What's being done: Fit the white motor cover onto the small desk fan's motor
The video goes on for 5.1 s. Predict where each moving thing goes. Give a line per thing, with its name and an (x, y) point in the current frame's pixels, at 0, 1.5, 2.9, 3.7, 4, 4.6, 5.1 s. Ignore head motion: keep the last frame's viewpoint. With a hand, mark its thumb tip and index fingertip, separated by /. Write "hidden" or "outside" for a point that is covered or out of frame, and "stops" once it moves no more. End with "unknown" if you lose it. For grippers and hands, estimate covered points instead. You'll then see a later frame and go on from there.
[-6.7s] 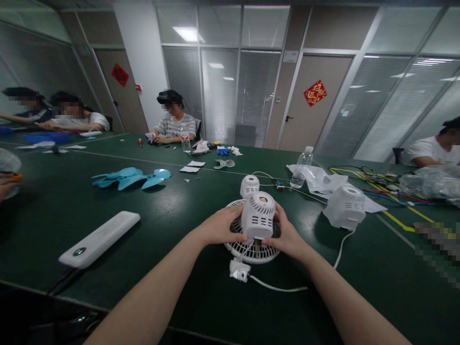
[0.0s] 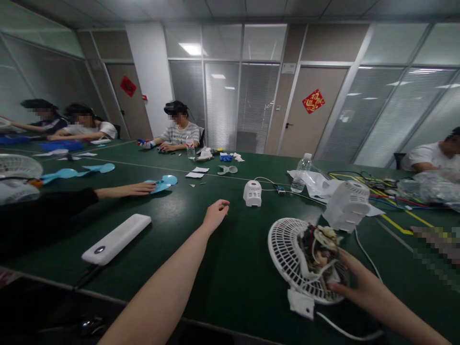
white vented motor cover: (252, 193) (265, 192) (259, 209) (258, 211) stops
small white desk fan with exposed motor: (307, 259) (259, 233) stops
left hand: (228, 207)/(229, 204) (234, 206)/(238, 203) (254, 229)/(246, 192) (252, 235)/(248, 196) (253, 234)/(248, 196) (253, 229)/(250, 202) (254, 231)/(251, 202)
right hand: (330, 278)/(327, 247) (272, 199)/(274, 187) (274, 224)/(279, 199) (267, 228)/(272, 204) (264, 231)/(272, 204) (266, 230)/(271, 206) (269, 231)/(271, 207)

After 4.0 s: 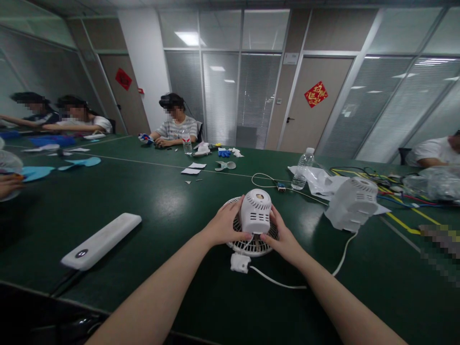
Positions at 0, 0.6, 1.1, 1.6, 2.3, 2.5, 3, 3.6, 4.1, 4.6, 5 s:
left hand: (250, 237)/(244, 195) (249, 231)/(247, 201) (250, 234)/(248, 201) (249, 233)/(249, 202) (249, 229)/(246, 196) (248, 229)/(247, 197) (249, 233)/(249, 201) (249, 231)/(244, 196) (249, 231)/(244, 196) (237, 205)/(236, 190) (238, 205)/(236, 191)
right hand: (261, 234)/(271, 203) (264, 233)/(269, 205) (267, 234)/(269, 207) (262, 234)/(268, 205) (263, 231)/(269, 205) (264, 231)/(268, 205) (263, 235)/(270, 205) (269, 234)/(273, 204) (268, 237)/(274, 204) (279, 222)/(282, 200) (266, 239)/(276, 202)

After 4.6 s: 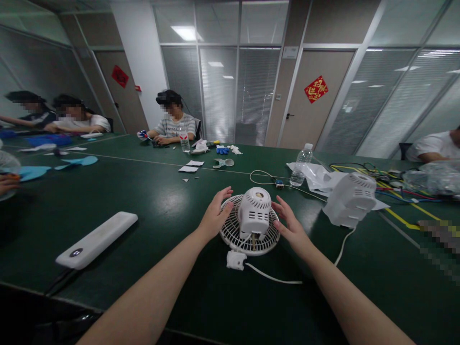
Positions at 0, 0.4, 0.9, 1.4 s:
left hand: (232, 202)/(231, 188) (233, 203)/(231, 188) (246, 236)/(241, 193) (246, 235)/(239, 193)
right hand: (275, 219)/(278, 197) (261, 237)/(272, 199) (259, 239)/(271, 199) (255, 239)/(269, 199)

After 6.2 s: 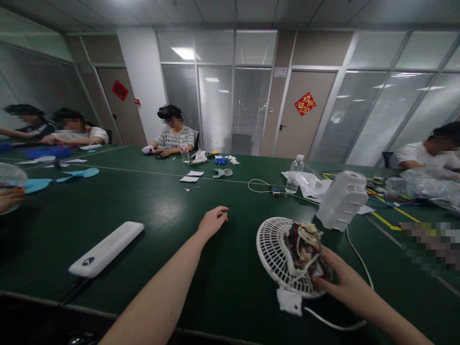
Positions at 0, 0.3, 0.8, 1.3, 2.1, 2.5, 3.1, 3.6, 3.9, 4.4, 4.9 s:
small white desk fan with exposed motor: (293, 256) (243, 247) (245, 246) (245, 246) (245, 246) (245, 246) (246, 243) (248, 241) stops
stack of white motor covers: (343, 200) (343, 200) (340, 197) (310, 193) (249, 185) stops
left hand: (226, 214)/(228, 209) (227, 211)/(228, 208) (226, 209)/(228, 206) (227, 209)/(230, 207) (228, 210)/(231, 207) (227, 209)/(230, 207) (235, 224)/(236, 207) stops
right hand: (314, 273)/(309, 246) (269, 256)/(263, 228) (326, 210)/(361, 204) (299, 211)/(318, 205) (252, 208)/(256, 202) unknown

